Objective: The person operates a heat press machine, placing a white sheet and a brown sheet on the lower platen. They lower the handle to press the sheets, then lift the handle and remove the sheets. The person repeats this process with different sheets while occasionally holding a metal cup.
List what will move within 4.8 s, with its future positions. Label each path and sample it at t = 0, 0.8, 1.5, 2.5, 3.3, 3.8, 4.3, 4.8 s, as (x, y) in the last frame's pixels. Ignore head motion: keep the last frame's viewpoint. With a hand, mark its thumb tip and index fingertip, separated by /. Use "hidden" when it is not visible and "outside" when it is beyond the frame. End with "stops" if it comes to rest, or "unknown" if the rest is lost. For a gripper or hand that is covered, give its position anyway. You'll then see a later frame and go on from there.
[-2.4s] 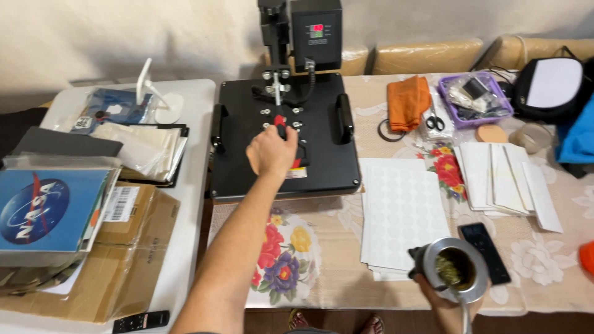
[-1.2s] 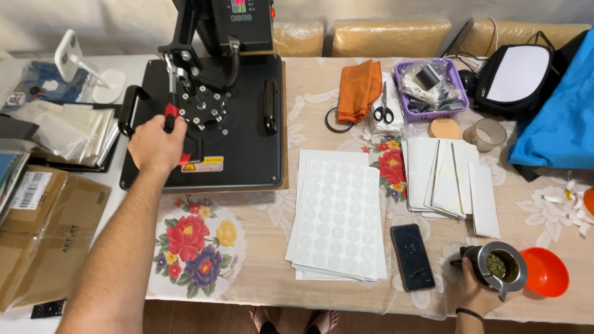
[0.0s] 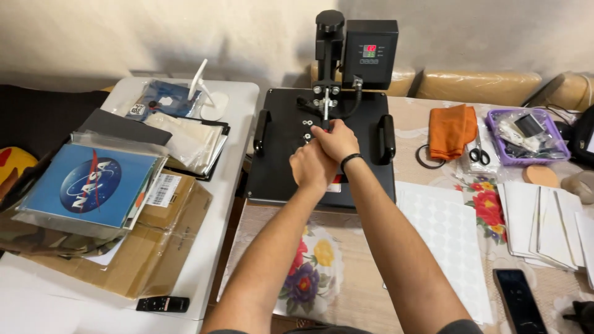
right hand: (313, 131)/(330, 126) (317, 133)/(325, 143) (316, 134)/(324, 141) (317, 134)/(337, 116) (319, 133)/(340, 117) (317, 133)/(331, 125) (319, 133)/(332, 118) (318, 133)/(331, 116)

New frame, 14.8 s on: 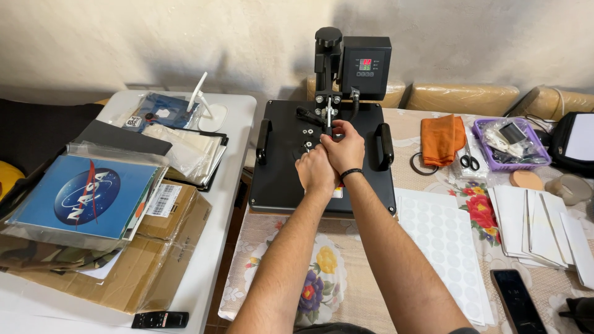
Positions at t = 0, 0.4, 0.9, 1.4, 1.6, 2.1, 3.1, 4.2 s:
right hand: (323, 138)/(332, 123) (323, 138)/(333, 123) (323, 138)/(334, 123) (323, 138)/(333, 124) (323, 138)/(332, 123) (323, 138)/(332, 123) (332, 140)/(332, 153) (336, 148)/(332, 161)

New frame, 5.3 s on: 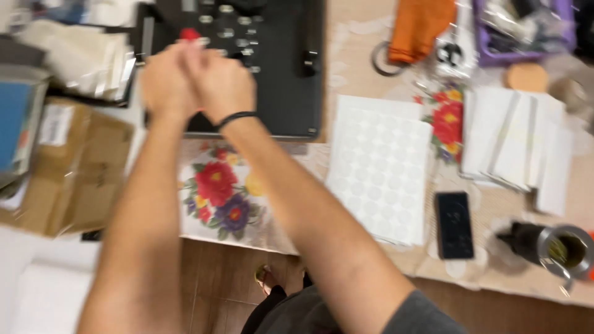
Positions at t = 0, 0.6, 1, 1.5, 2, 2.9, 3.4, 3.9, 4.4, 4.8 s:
black and red heat press handle: (193, 69) (202, 63) (210, 64) (217, 69) (211, 67) (203, 67) stops
left hand: (200, 47)/(197, 61) (185, 38)/(202, 66) (190, 42)/(203, 67) (199, 55)/(198, 65) (199, 51)/(200, 66) (185, 48)/(193, 70) (189, 51)/(193, 70) stops
right hand: (186, 54)/(199, 65) (197, 39)/(219, 71) (208, 42)/(223, 62) (230, 49)/(238, 68) (222, 45)/(231, 64) (204, 45)/(218, 67) (206, 45)/(217, 71) (207, 46)/(218, 69) (214, 48)/(222, 71) (213, 47)/(221, 72)

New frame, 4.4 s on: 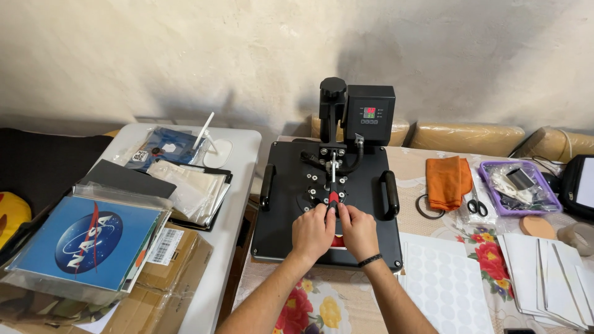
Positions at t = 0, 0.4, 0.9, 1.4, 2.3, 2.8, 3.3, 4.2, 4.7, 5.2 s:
black and red heat press handle: (333, 217) (333, 218) (333, 218) (333, 218) (333, 218) (335, 213) (335, 220) (340, 219) (338, 153) (336, 83)
left hand: (334, 211)/(327, 221) (333, 211)/(327, 221) (333, 211)/(326, 222) (333, 211)/(326, 222) (333, 211)/(326, 221) (335, 207)/(326, 216) (332, 204)/(330, 212) (275, 181)/(263, 166) (272, 180)/(262, 165) (271, 177)/(261, 161)
right hand: (341, 206)/(338, 220) (340, 206)/(338, 220) (340, 206)/(338, 220) (340, 206)/(337, 218) (339, 204)/(337, 215) (338, 200)/(340, 210) (332, 249)/(335, 230) (312, 242)/(328, 225) (313, 164)/(331, 141) (312, 67)/(330, 77)

